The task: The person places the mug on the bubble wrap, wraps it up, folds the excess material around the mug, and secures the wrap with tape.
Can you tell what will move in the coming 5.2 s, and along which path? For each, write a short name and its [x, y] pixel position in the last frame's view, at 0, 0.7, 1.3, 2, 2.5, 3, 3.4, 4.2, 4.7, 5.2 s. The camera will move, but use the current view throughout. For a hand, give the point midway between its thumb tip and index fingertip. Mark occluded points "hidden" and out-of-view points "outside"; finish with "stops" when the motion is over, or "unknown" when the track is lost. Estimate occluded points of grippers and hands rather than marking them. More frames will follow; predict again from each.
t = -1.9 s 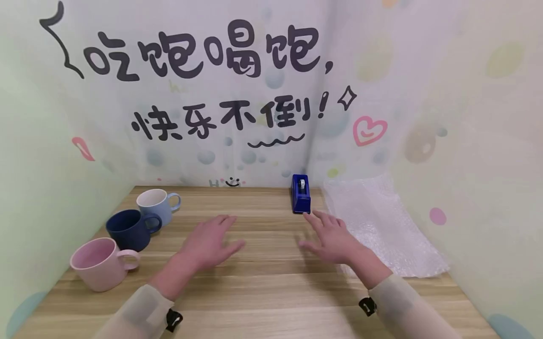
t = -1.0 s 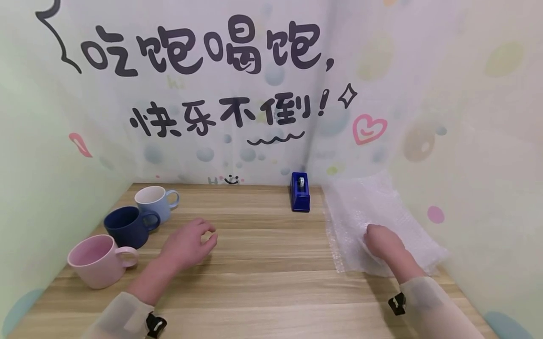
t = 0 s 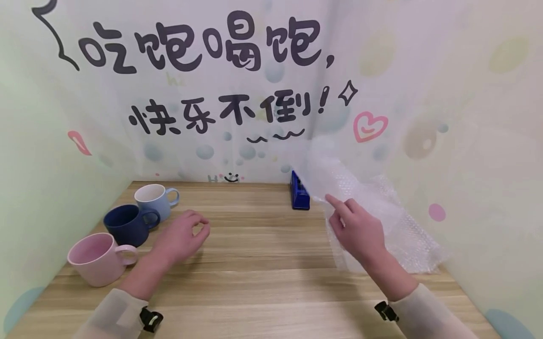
bubble wrap sheet: [346, 193] [263, 240] [262, 252] stops
pink mug: [97, 260] [97, 260] [97, 260] [97, 260] [97, 260] [97, 260] [97, 260] [101, 259] [126, 233] [214, 209]
left hand: [208, 225] [221, 219] [230, 250] [231, 250] [231, 248] [177, 219] [99, 232] [100, 254] [124, 230] [214, 204]
right hand: [331, 204] [294, 259] [294, 248] stops

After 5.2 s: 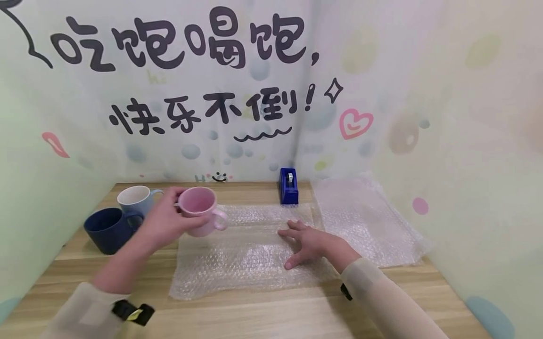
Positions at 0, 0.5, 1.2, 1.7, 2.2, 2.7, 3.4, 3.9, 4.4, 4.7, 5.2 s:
pink mug: [199, 211] [248, 216] [256, 222] stops
left hand: [200, 205] [248, 209] [257, 216] [257, 215] [256, 220] [259, 218] [258, 219] [258, 219] [258, 219] [240, 211] [186, 215]

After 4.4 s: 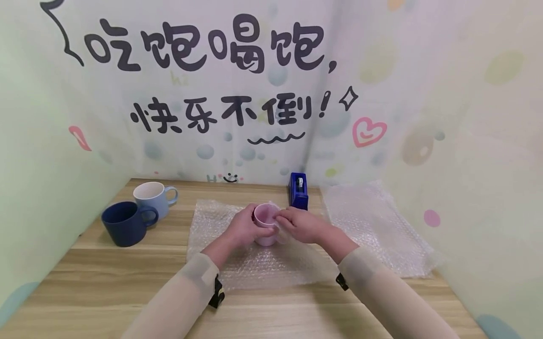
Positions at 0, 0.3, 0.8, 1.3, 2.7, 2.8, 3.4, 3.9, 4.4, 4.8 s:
bubble wrap sheet: [259, 252] [259, 252] [255, 255] [258, 254] [272, 254] stops
left hand: [268, 221] [252, 212] [198, 213] [220, 218] [263, 222] [263, 223] [264, 225] stops
right hand: [275, 218] [276, 221] [277, 222] [277, 222] [276, 219] [275, 219] [275, 219] [275, 219] [261, 277] [267, 293]

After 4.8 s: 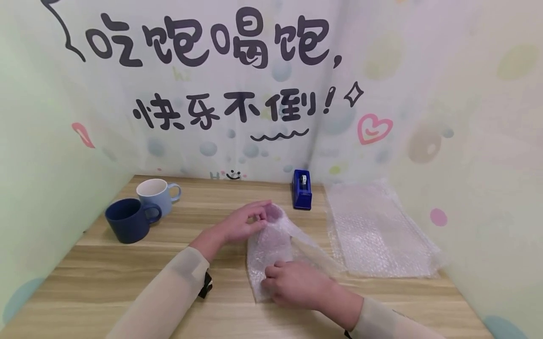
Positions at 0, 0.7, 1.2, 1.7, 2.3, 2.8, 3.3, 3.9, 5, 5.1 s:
bubble wrap sheet: [277, 249] [275, 239] [270, 232] [270, 230] [268, 232] [271, 233] [279, 231] [274, 234] [276, 233] [275, 228]
left hand: [264, 225] [263, 225] [261, 223] [266, 211] [261, 221] [266, 222] [269, 227] [262, 215] [273, 218] [274, 218]
right hand: [270, 291] [265, 268] [267, 213] [269, 210] [273, 225] [273, 225] [282, 215] [280, 223] [280, 250] [280, 240]

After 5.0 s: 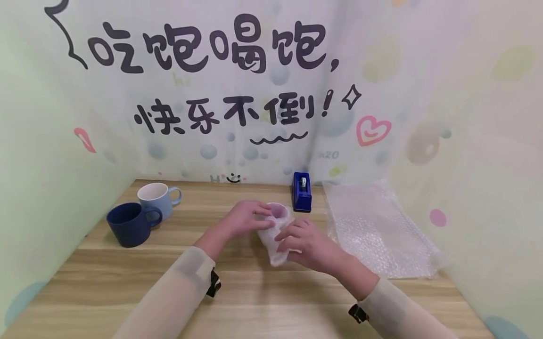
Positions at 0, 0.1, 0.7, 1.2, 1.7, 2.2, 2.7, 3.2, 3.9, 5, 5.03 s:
right hand: [279, 252] [280, 242] [281, 219] [279, 214] [277, 225] [276, 227] [279, 224] [306, 193] [300, 185] [301, 192] [301, 192]

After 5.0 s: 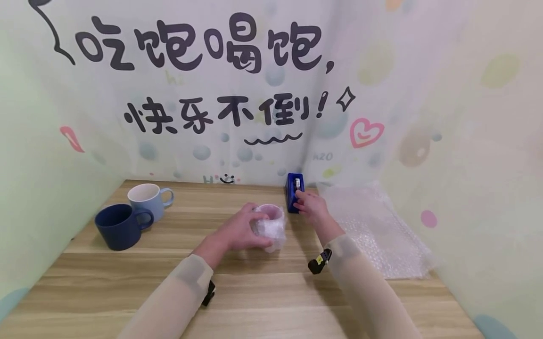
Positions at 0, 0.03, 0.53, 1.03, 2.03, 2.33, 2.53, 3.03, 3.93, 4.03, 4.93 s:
strip of clear tape: [297, 190] [297, 190] [299, 192] [299, 195] [299, 197] [299, 198] [299, 198] [297, 201] [296, 205] [296, 203] [297, 200]
right hand: [295, 193] [295, 193] [299, 197] [298, 205] [293, 237] unknown

